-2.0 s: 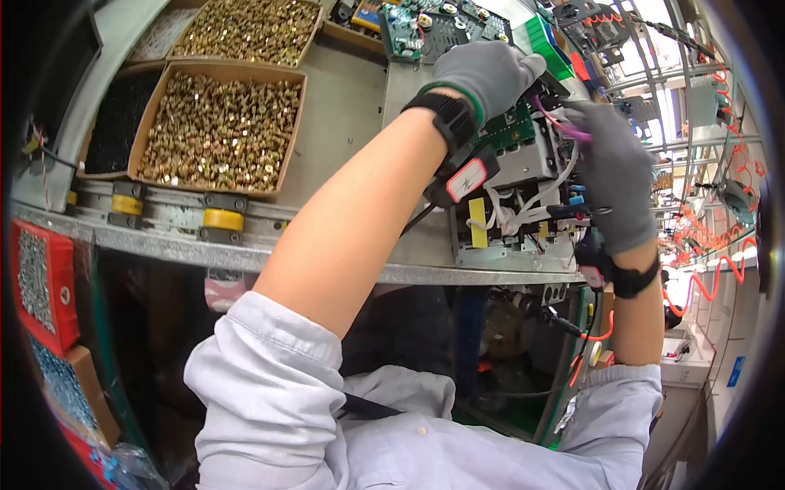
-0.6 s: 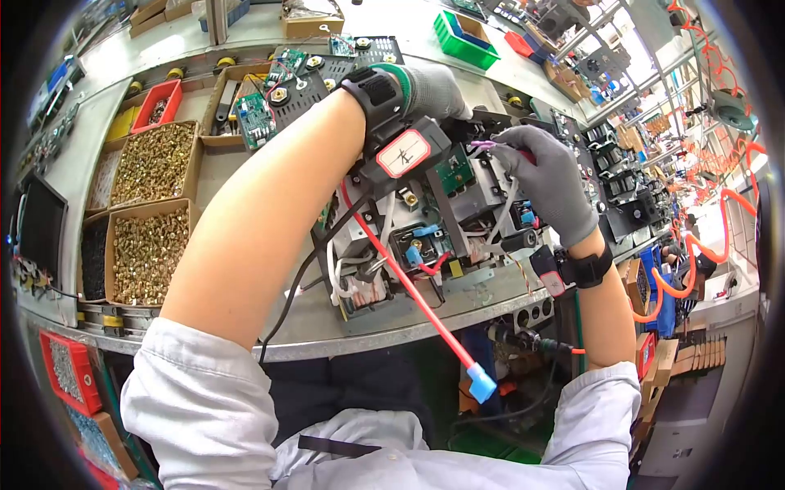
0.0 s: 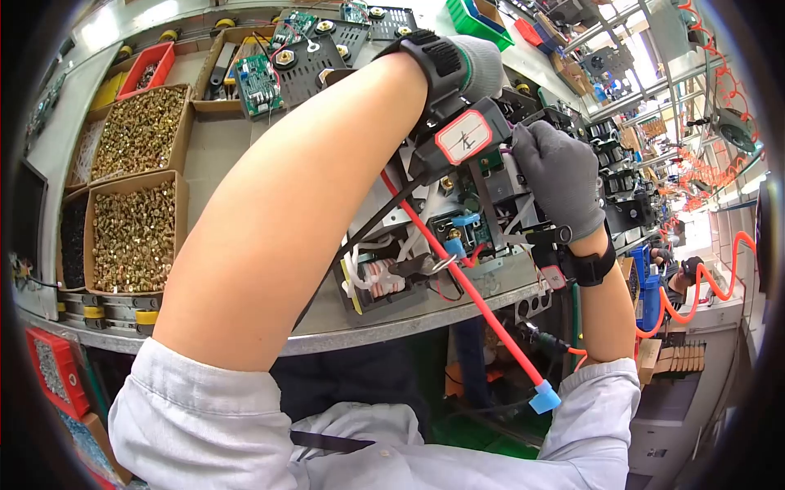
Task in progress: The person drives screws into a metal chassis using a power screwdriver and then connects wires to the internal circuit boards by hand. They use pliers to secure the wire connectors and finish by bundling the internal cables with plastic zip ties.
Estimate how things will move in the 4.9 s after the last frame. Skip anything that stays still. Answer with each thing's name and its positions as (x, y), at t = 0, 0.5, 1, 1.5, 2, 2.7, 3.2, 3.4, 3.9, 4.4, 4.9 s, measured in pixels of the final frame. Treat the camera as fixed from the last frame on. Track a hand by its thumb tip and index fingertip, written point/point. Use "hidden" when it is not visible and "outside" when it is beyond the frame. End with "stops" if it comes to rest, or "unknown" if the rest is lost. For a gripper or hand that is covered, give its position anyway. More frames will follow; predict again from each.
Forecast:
red wire with blue terminal: (518, 137) hidden hidden hidden (511, 135) (533, 208) stops
red wire with blue terminal: hidden hidden hidden hidden hidden hidden (601, 203) (602, 197) (594, 188) (582, 189) (570, 191)
left hand: (486, 95)/(472, 88) (477, 90)/(476, 89) (460, 80)/(465, 79) (471, 84)/(460, 76) (495, 92)/(465, 85) (557, 126)/(540, 110) (552, 112)/(529, 109) (551, 113)/(529, 109) (543, 108)/(520, 102) (487, 100)/(499, 93) (399, 363)/(437, 323)
right hand: (516, 130)/(531, 147) (503, 124)/(524, 139) (508, 127)/(525, 145) (501, 120)/(520, 131) (520, 160)/(520, 144) (563, 141)/(567, 148) (562, 142)/(567, 146) (556, 145)/(563, 147) (551, 133)/(554, 135) (559, 143)/(562, 132) (616, 379)/(621, 374)

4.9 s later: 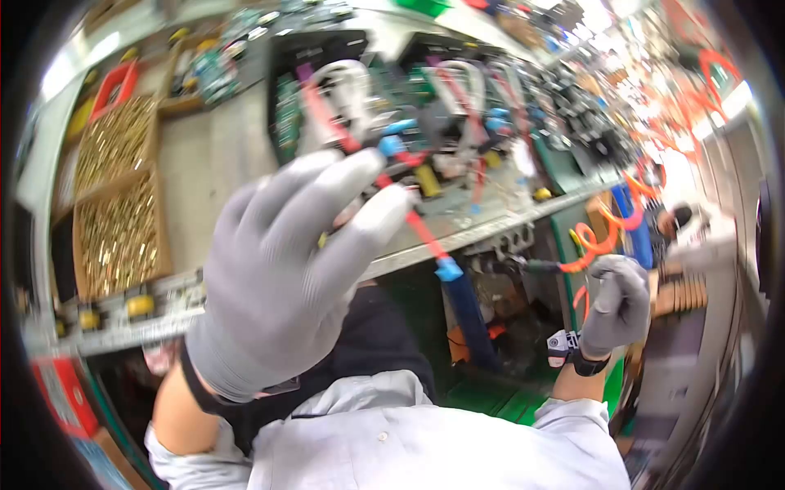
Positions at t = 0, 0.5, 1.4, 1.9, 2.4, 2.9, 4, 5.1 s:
red wire with blue terminal: (383, 181) (383, 181) (362, 168) (368, 173) (368, 173) (367, 163) (361, 168) (78, 235)
yellow-green handled pliers: hidden (579, 262) (650, 317) (492, 254) (551, 281) (553, 168) (489, 87) (605, 58)
grey conveyor pallet: (435, 214) (435, 214) (435, 214) (435, 214) (435, 214) (435, 214) (435, 214) (241, 193)
left hand: (354, 246)/(380, 195) (388, 242)/(420, 200) (424, 222)/(427, 189) (452, 332)/(438, 289) (440, 323)/(453, 303) (431, 223)/(428, 196) (406, 190)/(400, 175) (282, 266)/(285, 236)
right hand: (609, 274)/(611, 264) (587, 283)/(597, 263) (661, 305)/(662, 303) (523, 213)/(500, 182) (549, 271)/(567, 211) (628, 173)/(598, 66) (540, 65)/outside unknown

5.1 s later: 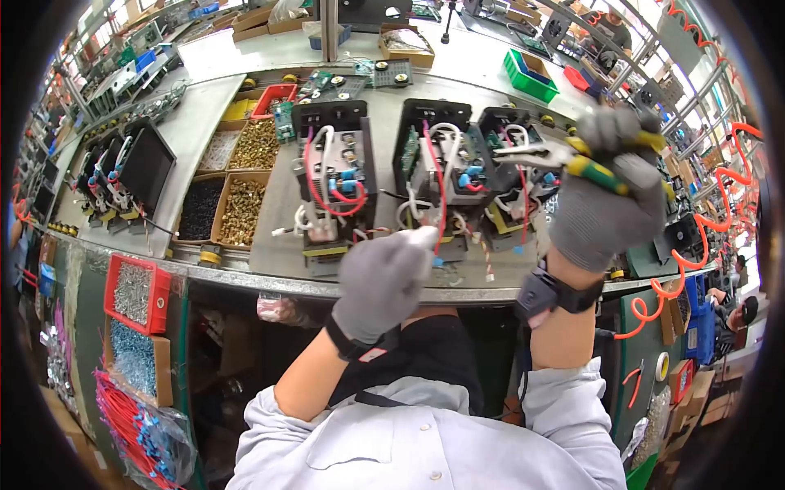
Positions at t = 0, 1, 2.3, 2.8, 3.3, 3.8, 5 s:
red wire with blue terminal: (439, 184) (394, 159) (397, 184) stops
red wire with blue terminal: (525, 194) (525, 194) (525, 194) (525, 194) (525, 168) (529, 146) (510, 163)
yellow-green handled pliers: (574, 159) (476, 137) (441, 127) (604, 182) (636, 236) (598, 174) (589, 141)
grey conveyor pallet: (386, 214) (359, 262) stops
left hand: (419, 253)/(430, 234) (421, 196)/(431, 191) (425, 216)/(431, 198) (460, 225)/(473, 212) (534, 212)/(532, 204) (545, 187)/(543, 182) (494, 225)/(503, 205)
right hand: (631, 172)/(645, 116) (526, 107)/(509, 68) (428, 82)/(436, 60) (635, 192)/(657, 155) (666, 251)/(678, 221) (640, 179)/(643, 152) (627, 136)/(620, 143)

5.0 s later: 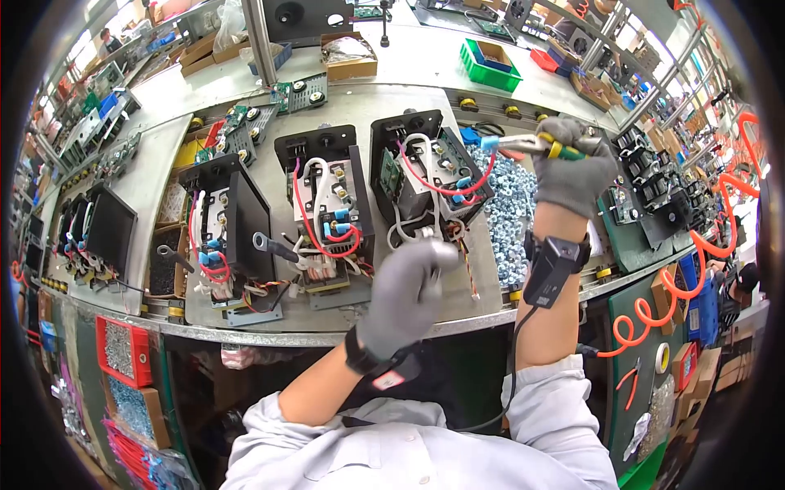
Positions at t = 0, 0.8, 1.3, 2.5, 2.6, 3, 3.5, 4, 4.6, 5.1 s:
red wire with blue terminal: (444, 191) (421, 177) (413, 168) hidden hidden hidden hidden hidden hidden hidden
yellow-green handled pliers: (547, 146) (505, 150) (493, 155) (190, 140) (105, 225) (609, 402) (634, 331) stops
grey conveyor pallet: (337, 300) (337, 300) (337, 300) (224, 276) (211, 278) (183, 243) (158, 205) (141, 174) stops
black wired metal chassis: (426, 171) (426, 171) (426, 171) (208, 188) (192, 191) (162, 201) (131, 214) (107, 225) stops
left hand: (428, 269)/(435, 247) (458, 218)/(453, 194) (451, 225)/(447, 198) (179, 230)/(178, 236) (157, 226)/(159, 236) (75, 244)/(69, 230) (320, 321)/(321, 312) (296, 299)/(291, 318) (306, 303)/(295, 325) (312, 302)/(303, 316)
right hand: (597, 133)/(588, 144) (503, 127)/(494, 81) (491, 135)/(469, 91) (206, 105)/(214, 58) (121, 240)/(85, 155) (594, 389)/(617, 398) (614, 334)/(633, 324) (576, 346)/(585, 343) (536, 215)/(539, 216) (563, 222)/(566, 215)

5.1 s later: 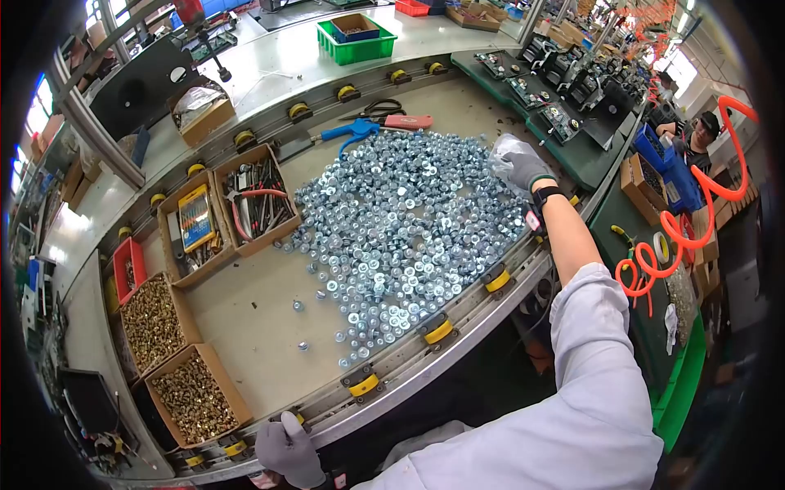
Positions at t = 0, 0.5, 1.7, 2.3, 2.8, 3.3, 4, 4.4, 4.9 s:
green conveyor pallet: (558, 110) (558, 110) (555, 107) (549, 112) (472, 163) (317, 283) (268, 312) stops
stack of black fan panels: (607, 113) (607, 113) (607, 113) (607, 113) (607, 113) (607, 113) (332, 300) (331, 296) (328, 309)
black panel with circuit board: (558, 122) (558, 122) (558, 122) (558, 122) (558, 122) (558, 122) (166, 324) (158, 320) (158, 320)
left hand: (290, 412)/(292, 426) (291, 412)/(295, 435) (291, 409)/(294, 429) (292, 413)/(295, 434) (296, 422)/(293, 437) (302, 439)/(289, 428) (187, 358)/(167, 340) (205, 390)/(180, 367) (248, 404)/(237, 375)
right hand: (505, 172)/(505, 161) (511, 142)/(509, 141) (565, 164)/(570, 152) (542, 178)/(546, 174) (415, 271)/(419, 260) (366, 414)/(372, 390) (350, 372)/(402, 294) (349, 349)/(411, 279) (345, 356)/(392, 278)

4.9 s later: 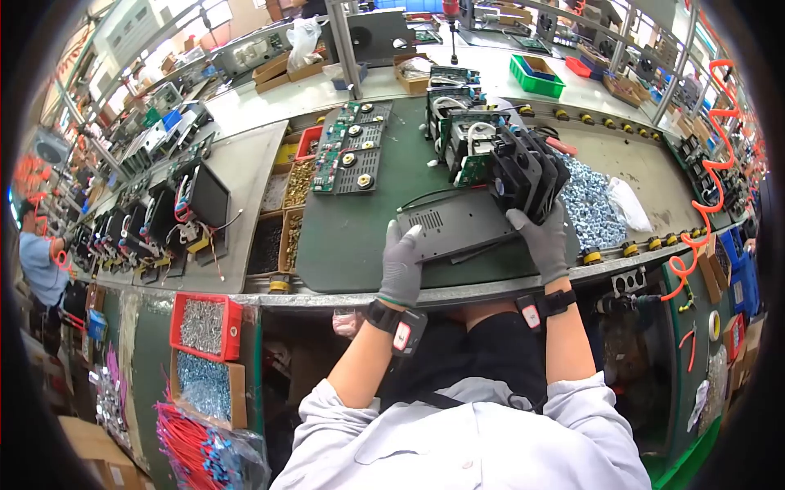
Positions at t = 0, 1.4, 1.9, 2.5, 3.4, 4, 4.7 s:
stack of black fan panels: (497, 202) (329, 239) (327, 232) (345, 224) stops
bunch of white zip ties: hidden (545, 206) (519, 209) (552, 230) (554, 234) (573, 217) (607, 253)
left hand: (416, 228)/(414, 213) (283, 263)/(259, 242) (292, 271)/(275, 257) (512, 258)/(513, 236) (522, 246)/(523, 246) (554, 247)/(551, 239) (526, 158)/(529, 148)
right hand: (508, 214)/(543, 193) (369, 222)/(373, 251) (516, 219)/(514, 213) (560, 240)/(561, 200) (578, 224)/(582, 211) (573, 219)/(557, 219) (611, 248)/(594, 249)

